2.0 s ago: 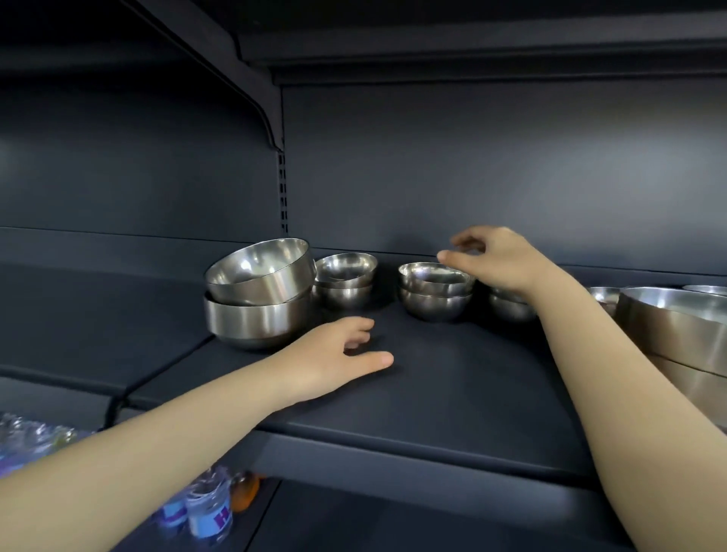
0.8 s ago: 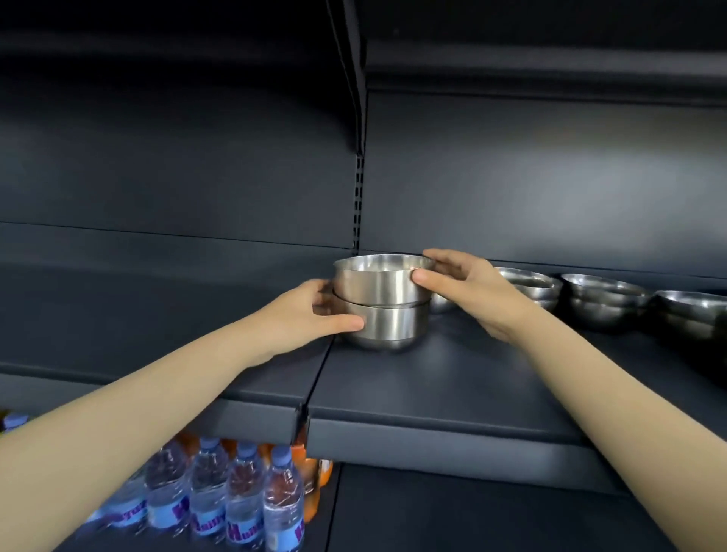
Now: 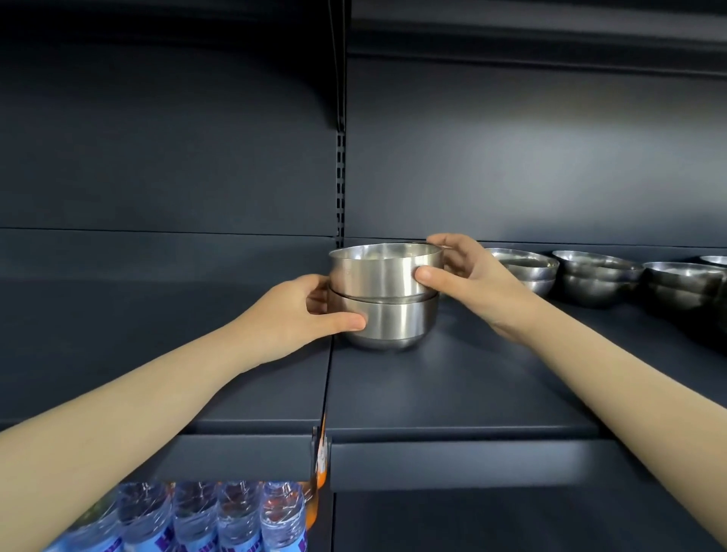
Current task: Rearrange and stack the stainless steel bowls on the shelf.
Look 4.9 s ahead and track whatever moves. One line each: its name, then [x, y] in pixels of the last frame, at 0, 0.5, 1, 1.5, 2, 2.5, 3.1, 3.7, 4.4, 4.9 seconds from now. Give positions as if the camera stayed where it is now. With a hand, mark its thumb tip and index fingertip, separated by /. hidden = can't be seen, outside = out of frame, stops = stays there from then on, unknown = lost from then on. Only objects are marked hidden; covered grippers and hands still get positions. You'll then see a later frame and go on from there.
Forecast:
pair of straight-sided steel bowls: [384, 295] [386, 295] [378, 292] [365, 280] [363, 281] [385, 274] [407, 265] [425, 254] stops
pair of rounded steel bowls: [443, 277] [443, 277] [443, 277] [429, 267] [450, 286] [499, 307] [505, 310] [510, 308] [516, 309] [479, 302]
left hand: [364, 323]/[352, 297] [365, 323]/[353, 293] [362, 319]/[345, 298] [357, 307]/[327, 279] [352, 303]/[330, 278] [384, 292]/[356, 282] [405, 279]/[372, 270] [491, 345]/[477, 319] [500, 344]/[484, 313] [470, 330]/[451, 311]
right hand: [413, 277]/[420, 241] [414, 282]/[427, 248] [462, 231]/[463, 228] [412, 291]/[447, 223] [443, 301]/[478, 228] [516, 335]/[538, 246] [528, 334]/[545, 239] [564, 314]/[508, 230] [562, 312]/[506, 253] [539, 265]/[547, 239]

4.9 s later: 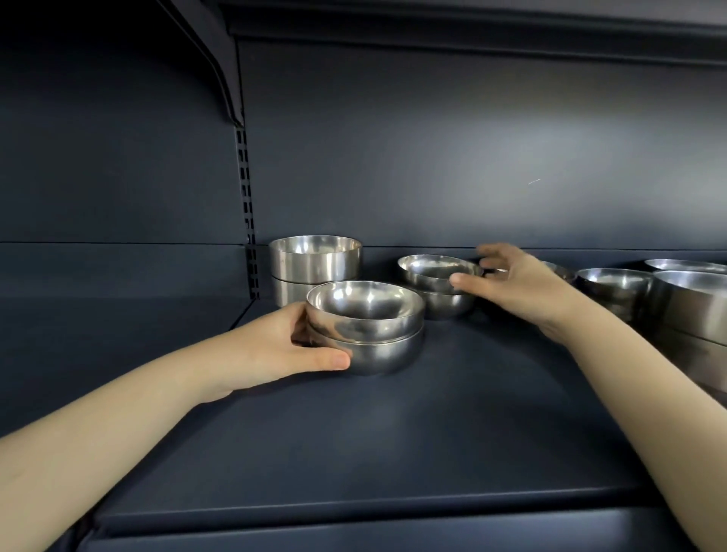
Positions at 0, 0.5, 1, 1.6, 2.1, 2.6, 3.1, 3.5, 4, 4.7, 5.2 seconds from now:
pair of rounded steel bowls: [365, 327] [356, 327] [347, 328] [345, 330] [344, 342] [343, 344] [344, 344] [349, 343] [351, 343] [366, 345] [370, 345]
pair of rounded steel bowls: [438, 286] [434, 285] [423, 289] [390, 238] [339, 277] [337, 290] [339, 289] [346, 288] [353, 288] [373, 293] [378, 292]
rounded steel bowl: [552, 271] [552, 271] [552, 271] [552, 271] [552, 271] [552, 271] [552, 271] [552, 271] [513, 272] stops
left hand: [348, 362]/[336, 337] [334, 365]/[333, 336] [324, 373]/[325, 337] [321, 367]/[332, 335] [320, 367]/[327, 338] [323, 366]/[333, 334] [326, 366]/[336, 330] [326, 366]/[337, 321] [323, 366]/[332, 343] [332, 388]/[333, 345] [341, 375]/[330, 336]
right hand: [446, 279]/[467, 247] [431, 302]/[474, 266] [417, 306]/[438, 281] [418, 266]/[422, 245] [364, 309]/[370, 262] [365, 312]/[361, 278] [378, 289]/[391, 259] [490, 277]/[554, 250] [493, 271]/[553, 266] [482, 272]/[546, 259] [481, 266]/[540, 261]

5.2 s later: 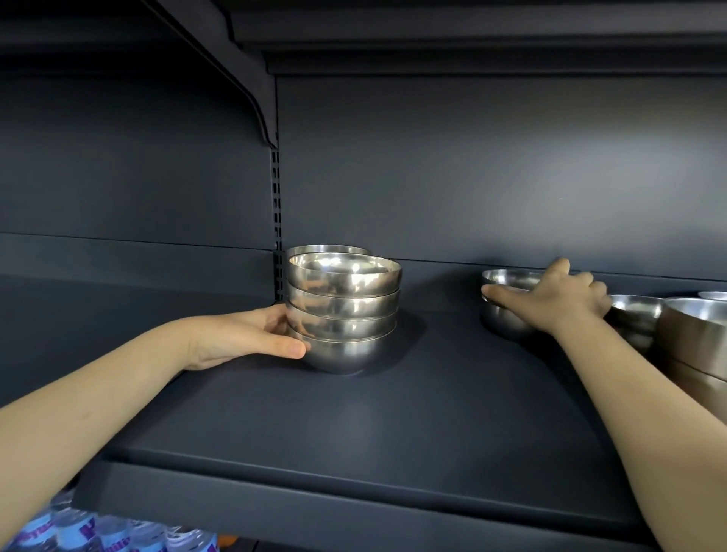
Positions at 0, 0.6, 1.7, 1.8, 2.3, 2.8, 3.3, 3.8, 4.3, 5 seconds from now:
pair of straight-sided steel bowls: [309, 250] [309, 250] [309, 250] [309, 250] [309, 250] [309, 250] [309, 250] [324, 282] [343, 299] [331, 318]
pair of rounded steel bowls: [341, 340] [338, 340] [373, 339] [387, 335] [423, 308] [426, 304] [425, 310] stops
pair of rounded steel bowls: [343, 290] [338, 290] [376, 297] [390, 295] [426, 275] stops
rounded steel bowl: [517, 286] [313, 195] [362, 247] [382, 247] [431, 241] [432, 240] [427, 245] stops
pair of straight-sided steel bowls: [694, 347] [694, 347] [694, 347] [694, 347] [694, 347] [694, 347] [694, 347] outside [618, 361] [476, 340]
left hand: [299, 360]/[317, 332] [300, 366]/[323, 331] [353, 354]/[347, 334] [376, 353]/[367, 332] [438, 317]/[389, 305] [443, 320]/[377, 289] [352, 280]/[302, 224] [339, 288]/[277, 257] [348, 309]/[312, 277] [310, 334]/[295, 279]
right hand: [484, 282]/[555, 281] [347, 213]/[383, 179] [425, 205]/[434, 186] [455, 193]/[464, 188] [479, 223]/[520, 201] [509, 273]/[547, 237] [654, 345]/outside [698, 378]/outside [591, 362]/[716, 312] [492, 286]/[538, 244]

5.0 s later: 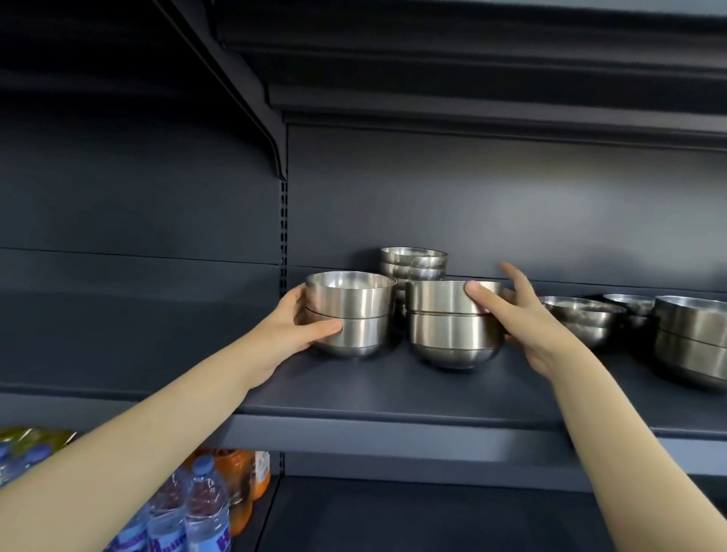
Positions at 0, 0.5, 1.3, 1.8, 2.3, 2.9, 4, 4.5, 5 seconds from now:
pair of straight-sided steel bowls: [350, 313] [350, 313] [352, 313] [353, 319] [355, 319] [329, 301] [324, 294] stops
pair of straight-sided steel bowls: [456, 323] [447, 325] [420, 225] [359, 256] [358, 254] [334, 247] stops
pair of rounded steel bowls: [583, 321] [583, 321] [583, 321] [583, 321] [583, 321] [583, 321] [567, 318] [581, 317] [600, 330]
left hand: [338, 324]/[320, 284] [339, 323]/[318, 282] [338, 325]/[317, 284] [339, 325]/[318, 282] [343, 326]/[332, 285] [325, 305]/[307, 289] [328, 305]/[303, 304] [459, 332]/[413, 316] [511, 313]/[465, 305]
right hand: [467, 284]/[493, 258] [440, 326]/[473, 274] [411, 223]/[455, 201] [348, 255]/[390, 223] [360, 261]/[374, 239] [433, 259]/[436, 259] [553, 328]/[626, 316] [558, 321]/[622, 299] [584, 352]/[575, 324]

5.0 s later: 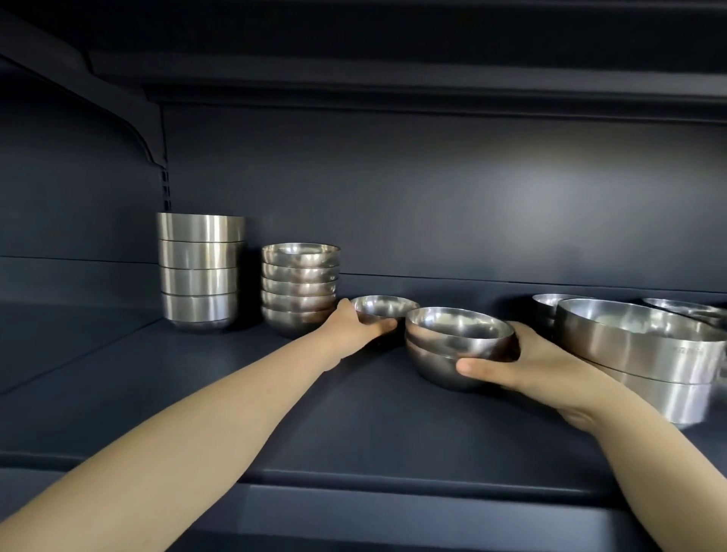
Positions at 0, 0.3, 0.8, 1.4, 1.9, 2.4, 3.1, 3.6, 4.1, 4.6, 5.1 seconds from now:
rounded steel bowl: [383, 312] [389, 310] [429, 292] [440, 315] [436, 320] [405, 338] [299, 336] [277, 321] [285, 322] [367, 331] [440, 323]
pair of rounded steel bowls: [458, 347] [454, 349] [438, 350] [439, 356] [435, 361] [405, 381] [303, 387] [282, 371] [288, 373] [365, 381] [438, 369]
pair of straight-sided steel bowls: [643, 355] [643, 355] [643, 355] [643, 355] [643, 355] [627, 362] [462, 325] [399, 303] [389, 296] stops
left hand: [400, 320]/[361, 310] [405, 311]/[372, 302] [415, 278]/[397, 262] [415, 324]/[407, 286] [429, 369]/[419, 319] [399, 393]/[388, 327] [283, 416]/[296, 339] [265, 379]/[266, 339] [276, 376]/[279, 341] [357, 374]/[355, 335] [436, 391]/[417, 351]
right hand: [456, 373]/[462, 335] [459, 394]/[457, 342] [453, 381]/[450, 348] [446, 385]/[454, 346] [448, 388]/[454, 352] [644, 395]/[719, 383] [470, 344]/[511, 327] [393, 307]/[436, 292] [345, 308]/[362, 283] [403, 344]/[418, 302] [518, 309]/[564, 284]

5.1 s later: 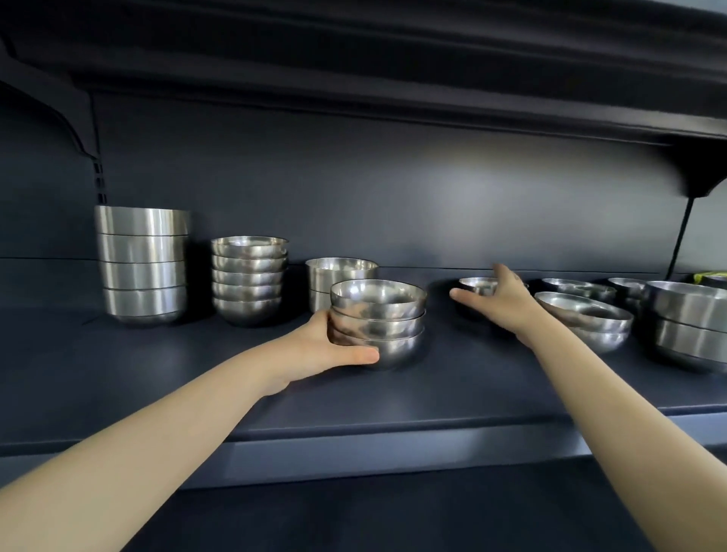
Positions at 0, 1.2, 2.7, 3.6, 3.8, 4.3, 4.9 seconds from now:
rounded steel bowl: [378, 300] [381, 299] [380, 309] [423, 288] [423, 286] stops
pair of rounded steel bowls: [378, 339] [382, 340] [381, 340] [423, 310] [423, 305] stops
pair of rounded steel bowls: [482, 295] [450, 304] [381, 275] [424, 264] stops
left hand: [377, 358]/[361, 327] [374, 357]/[365, 319] [376, 356]/[363, 321] [430, 319]/[400, 308] [431, 315]/[400, 304] [439, 315]/[399, 308] [603, 344]/[545, 309]
right hand: [442, 288]/[480, 268] [440, 312]/[463, 273] [382, 295]/[409, 246] [439, 259]/[452, 236] [438, 258]/[453, 236] [474, 260]/[483, 244] [638, 300]/[636, 273]

